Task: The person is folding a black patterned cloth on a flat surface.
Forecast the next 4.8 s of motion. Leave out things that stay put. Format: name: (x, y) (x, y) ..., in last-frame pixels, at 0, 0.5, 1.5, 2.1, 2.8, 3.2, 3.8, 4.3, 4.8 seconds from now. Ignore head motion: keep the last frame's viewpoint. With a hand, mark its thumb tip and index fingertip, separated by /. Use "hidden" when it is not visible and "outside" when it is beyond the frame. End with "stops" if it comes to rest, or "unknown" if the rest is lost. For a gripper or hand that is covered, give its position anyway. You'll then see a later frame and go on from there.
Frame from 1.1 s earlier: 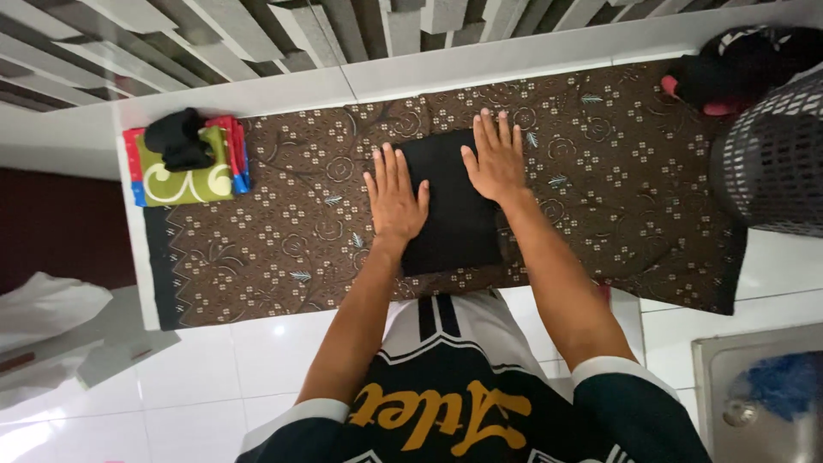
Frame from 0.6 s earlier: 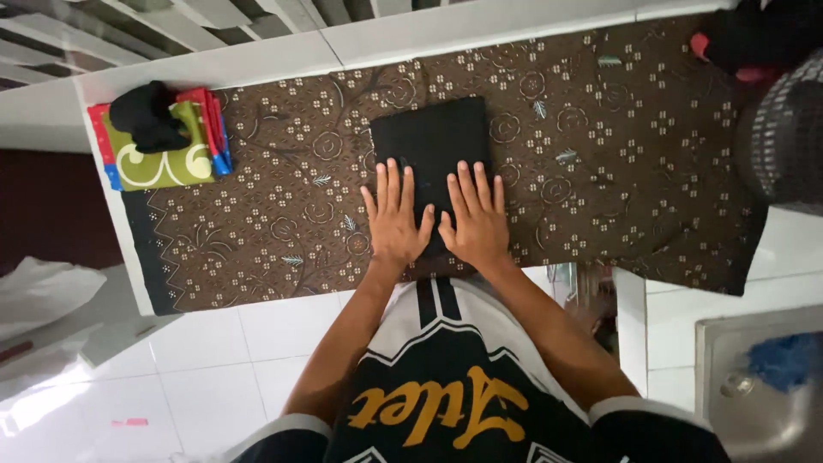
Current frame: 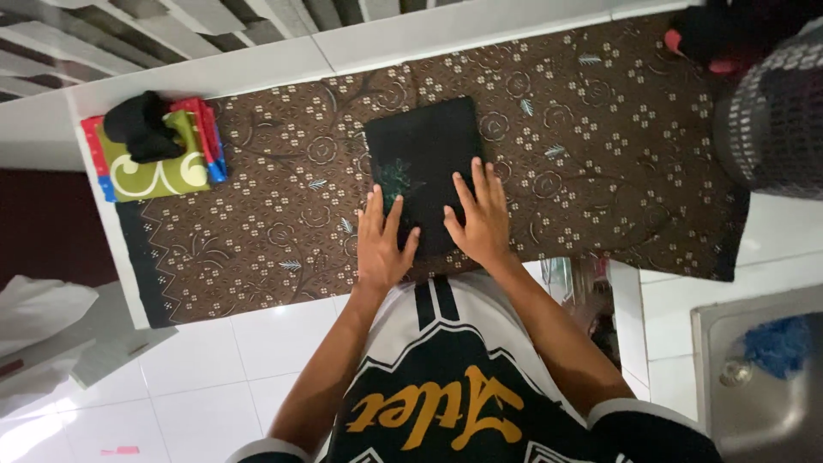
folded black patterned cloth: (426, 177) (426, 177) (426, 177) (428, 179) (286, 224) (366, 235) (379, 227) (376, 229) (384, 223)
left hand: (418, 231)/(401, 198) (418, 231)/(397, 196) (439, 220)/(406, 180) (402, 210)/(388, 188) (255, 239)/(300, 197) (252, 252)/(287, 212) (316, 214)/(305, 198) (343, 276)/(338, 263) (356, 280)/(346, 275)
right hand: (447, 206)/(454, 172) (470, 185)/(482, 157) (520, 164)/(538, 138) (434, 199)/(459, 172) (380, 214)/(379, 206) (417, 164)/(428, 156) (427, 173)/(430, 154) (443, 214)/(440, 192) (454, 233)/(448, 204)

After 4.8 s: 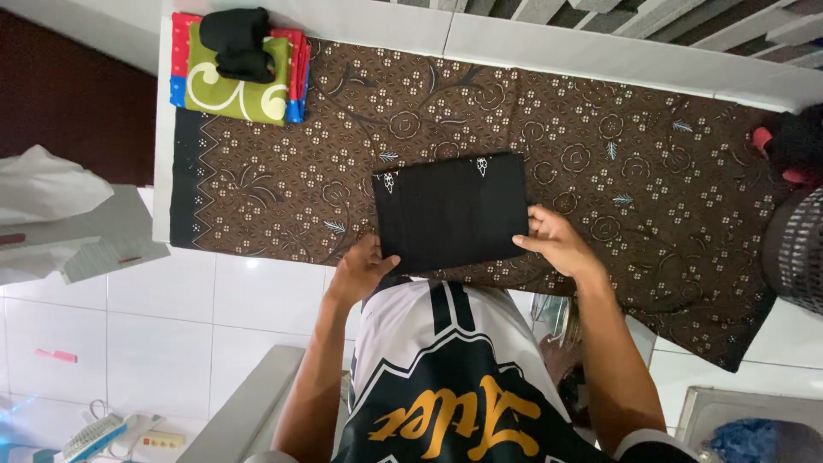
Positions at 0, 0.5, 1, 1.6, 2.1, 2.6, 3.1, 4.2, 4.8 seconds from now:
folded black patterned cloth: (451, 213) (449, 212) (451, 216) (445, 210) (445, 210) (445, 210) (438, 213) (302, 261) (105, 369)
left hand: (401, 260)/(388, 252) (402, 259)/(389, 252) (405, 263)/(389, 250) (443, 233)/(440, 196) (393, 207)/(377, 172) (400, 224)/(388, 196) (388, 259)/(374, 259) (270, 249)/(308, 251) (49, 302)/(121, 289)
right hand: (512, 241)/(511, 212) (515, 239)/(513, 211) (515, 240)/(512, 217) (441, 217)/(444, 185) (465, 205)/(487, 164) (492, 222)/(508, 182) (460, 274)/(446, 237) (384, 306)/(374, 277) (226, 340)/(227, 298)

